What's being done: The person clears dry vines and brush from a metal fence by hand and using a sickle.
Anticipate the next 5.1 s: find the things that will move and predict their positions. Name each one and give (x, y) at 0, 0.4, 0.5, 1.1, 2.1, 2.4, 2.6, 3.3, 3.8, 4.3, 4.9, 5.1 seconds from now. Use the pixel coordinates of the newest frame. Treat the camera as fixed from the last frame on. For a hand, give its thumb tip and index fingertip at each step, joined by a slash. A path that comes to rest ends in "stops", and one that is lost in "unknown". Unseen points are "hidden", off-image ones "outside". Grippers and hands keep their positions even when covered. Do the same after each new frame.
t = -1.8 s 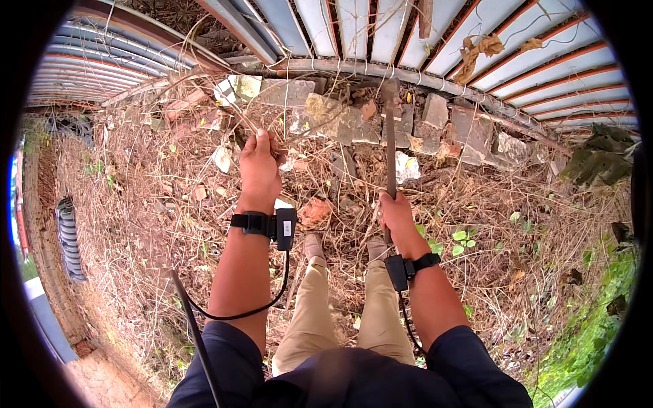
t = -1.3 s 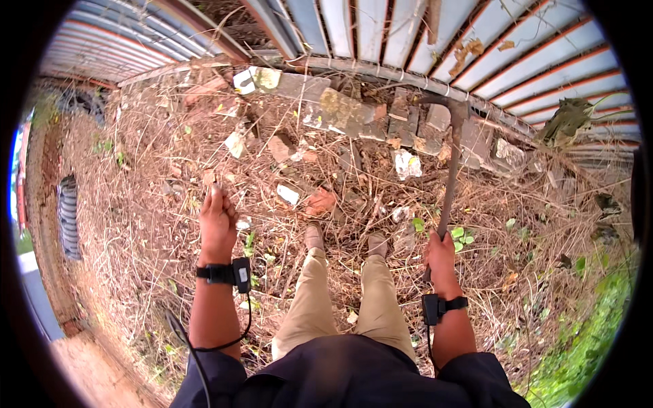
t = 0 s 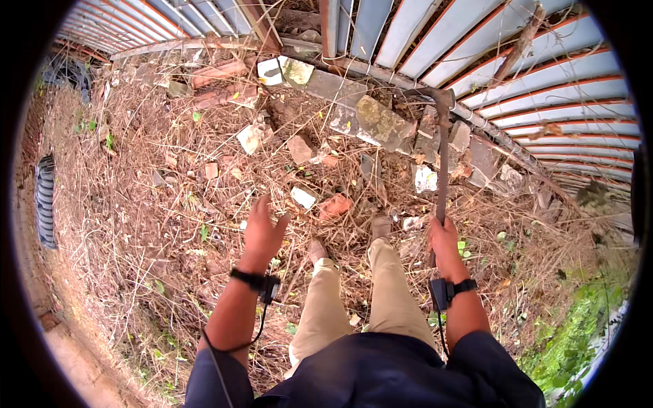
long-handled sickle: (443, 168) (458, 169) (460, 170) (464, 161) (421, 124) (447, 154) (420, 146) (351, 145) (390, 134) (362, 55) (382, 85) (394, 87)
long pale vine stem: (338, 94) (338, 94) (338, 94) (335, 89) (337, 95) (324, 120) (278, 149) (227, 315) hidden hidden hidden hidden
thin dark vine twig: hidden hidden hidden hidden hidden hidden hidden hidden (246, 41) (270, 47) (277, 52) hidden
left hand: (287, 217)/(263, 196) (337, 113)/(317, 86) (336, 111)/(316, 86) (354, 118)/(340, 108) (335, 129)/(331, 134) (298, 151)/(294, 156) (259, 204)/(258, 210) (240, 370)/(230, 367) (246, 75)/(229, 59) (280, 97)/(271, 88) (317, 75)/(285, 61) (336, 67)/(301, 63)
right hand: (430, 217)/(433, 225) (453, 237)/(455, 242) (456, 238)/(457, 242) (463, 229)/(464, 232) (433, 183)/(440, 185) (449, 233)/(455, 236) (433, 229)/(439, 232) (368, 203)/(376, 207) (405, 224)/(414, 225) (392, 134)/(402, 131) (415, 182)/(425, 181) (420, 187)/(429, 184)

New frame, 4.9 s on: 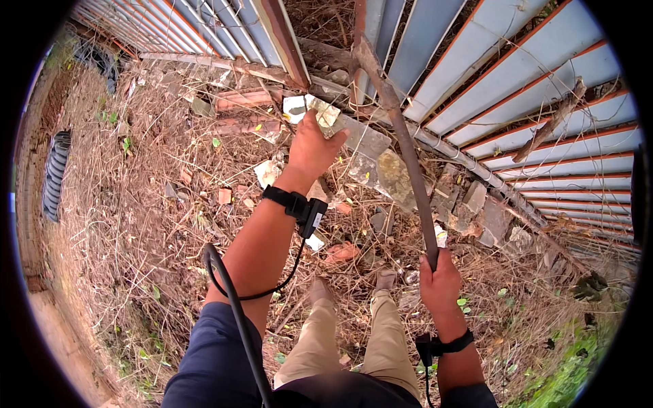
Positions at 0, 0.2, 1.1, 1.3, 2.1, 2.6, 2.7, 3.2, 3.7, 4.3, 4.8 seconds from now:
long-handled sickle: (408, 153) (420, 157) (481, 134) (498, 154) (465, 164) (451, 156) (431, 157) (370, 181) (426, 245) (466, 293) (473, 308)
thin dry vine strand: (352, 92) (352, 92) (326, 34) (290, 17) (262, 59) (144, 246) hidden hidden hidden hidden hidden
tangled dry vine with withered leaves: hidden hidden hidden hidden hidden hidden hidden hidden (594, 143) (594, 143) (590, 130)
left hand: (343, 133)/(311, 110) (364, 126)/(328, 113) (280, 50)/(284, 51) (218, 54)/(217, 54) (226, 97)/(226, 91) (124, 295)/(126, 299) (153, 343)/(155, 344) (204, 371)/(199, 370) (236, 249)/(234, 238) (566, 126)/(562, 106) (562, 94)/(550, 83)
right hand: (424, 258)/(434, 256) (428, 264)/(437, 260) (448, 274)/(456, 272) (458, 283)/(462, 283) (440, 289)/(446, 291) (430, 278)/(437, 280) (421, 275)/(430, 278) (374, 286)/(382, 285) (412, 339)/(421, 338) (441, 366)/(443, 368) (446, 370)/(448, 373)

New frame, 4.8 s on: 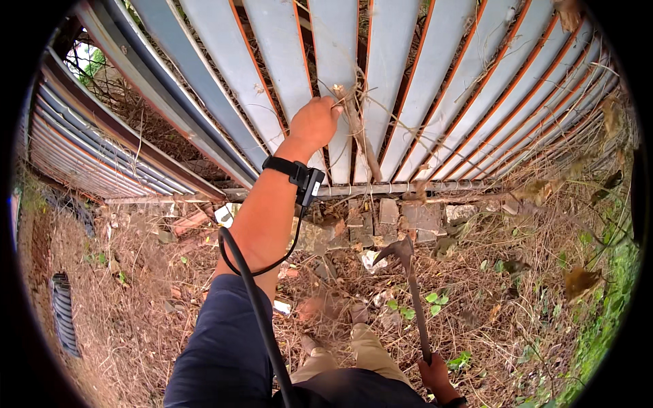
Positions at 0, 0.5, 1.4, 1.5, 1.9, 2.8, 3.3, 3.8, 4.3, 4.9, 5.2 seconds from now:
long-handled sickle: (416, 301) (423, 295) (430, 286) (429, 285) (428, 291) (403, 214) (393, 204) (382, 218) (428, 238) (432, 254) (425, 256)
tangled dry vine with withered leaves: (383, 107) (393, 91) (286, 204) (284, 207) (271, 230) (271, 204) (271, 204) (304, 191) (337, 177) (339, 152) (365, 159)
short thick wooden stick: (359, 133) (352, 135) (359, 279) stops
left hand: (337, 109)/(328, 109) (328, 97)/(319, 104) (257, 225)/(260, 223) (254, 229)/(257, 229) (240, 239)/(246, 240) (172, 291)/(171, 290) (253, 259)/(253, 256) (333, 173)/(324, 159) (351, 124)/(342, 122) (354, 103)/(356, 103) (369, 114)/(366, 113)
right hand: (419, 362)/(427, 363) (418, 364)/(425, 366) (420, 349)/(424, 352) (419, 348)/(423, 352) (413, 351)/(416, 354) (375, 289)/(375, 290) (363, 278)/(365, 282) (372, 299)/(378, 301) (409, 319)/(412, 321) (416, 332)/(418, 333) (407, 337)/(413, 336)

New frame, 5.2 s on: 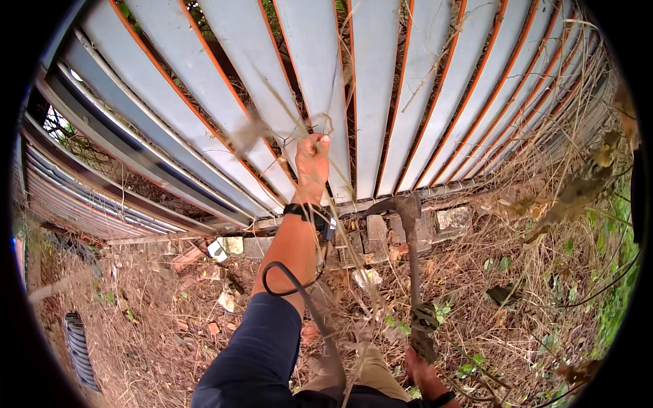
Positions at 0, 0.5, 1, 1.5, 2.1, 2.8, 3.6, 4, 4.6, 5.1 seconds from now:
long-handled sickle: (414, 270) (413, 281) (411, 291) (353, 264) (404, 336) (377, 277) (464, 315) (420, 294) (269, 298) (168, 327)
tangled dry vine with withered leaves: (321, 189) (382, 217) (310, 190) (282, 249) (265, 301) hidden hidden hidden hidden hidden
dry vine with brown and green leaves: hidden hidden hidden hidden hidden (485, 31) (485, 31) (485, 31) (485, 31) outside
left hand: (325, 138)/(323, 138) (353, 234)/(347, 233) (279, 245)/(284, 256) (271, 278)/(276, 289) (221, 344)/(225, 349) (195, 397)/(195, 395) (222, 331)/(220, 321) (308, 326)/(306, 308) (323, 310)/(320, 306) (223, 352)/(221, 342)
right hand: (404, 354)/(411, 352) (402, 353)/(405, 353) (396, 358)/(400, 362) (368, 327)/(377, 325) (402, 393)/(409, 393) (361, 326)/(365, 333) (424, 379)/(432, 378) (417, 372)/(425, 364) (425, 371)/(438, 344) unknown

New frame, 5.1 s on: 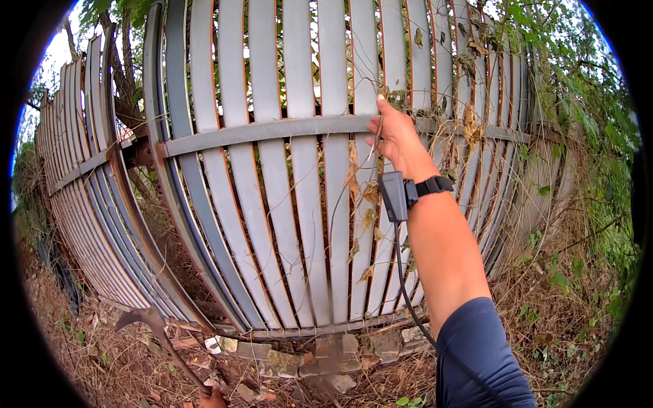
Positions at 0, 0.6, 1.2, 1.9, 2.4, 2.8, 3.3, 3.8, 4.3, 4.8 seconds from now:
long-handled sickle: (175, 357) (181, 358) (197, 351) (299, 106) (302, 263) (313, 226) (375, 230) (292, 356) (272, 373) (288, 377)
dry vine with brown and green leaves: (373, 148) (445, 164) (443, 175) (437, 182) (460, 214) (454, 220) (460, 220) (528, 240) (541, 353) hidden
left hand: (215, 390)/(215, 384) (206, 394)/(209, 399) (209, 387)/(211, 382) (291, 140)/(300, 145) (287, 308)/(285, 308) (304, 281)/(303, 276) (358, 270)/(351, 269) (283, 379)/(278, 382) (256, 397)/(255, 397) (274, 399)/(272, 398)
right hand: (380, 99)/(379, 111) (446, 162)/(438, 175) (435, 190)/(428, 204) (435, 195)/(426, 208) (468, 225)/(461, 237) (464, 231)/(457, 242) (478, 233)/(471, 243) (534, 261)/(528, 273) (540, 405)/outside unknown

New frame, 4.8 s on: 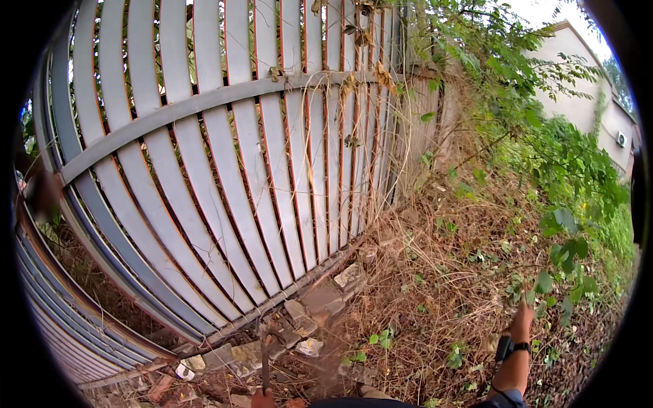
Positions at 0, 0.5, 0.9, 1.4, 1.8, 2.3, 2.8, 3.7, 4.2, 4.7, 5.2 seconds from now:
long-handled sickle: (264, 362) (259, 375) (249, 376) (255, 363) (258, 362) (259, 369) (263, 370) (276, 372) (315, 380) (380, 381) (392, 369)
curved pale vine stems: (393, 122) (406, 93) (340, 82) (395, 99) (409, 135) (430, 108) (427, 93) (503, 257) (523, 396) hidden hidden
left hand: (268, 390)/(266, 390) (274, 395)/(271, 397) (274, 401)/(270, 401) (272, 401)/(268, 401) (269, 403)/(265, 402) outside/(265, 407) outside outside/(272, 406) (308, 407)/outside (365, 403)/outside (368, 387)/(364, 391)
right hand: (520, 302)/(518, 307) (406, 87)/(407, 83) (345, 70)/(344, 76) (392, 92)/(389, 97) (409, 130)/(405, 136) (423, 111)/(425, 112) (425, 81)/(427, 91) (501, 299)/(501, 312) outside unknown

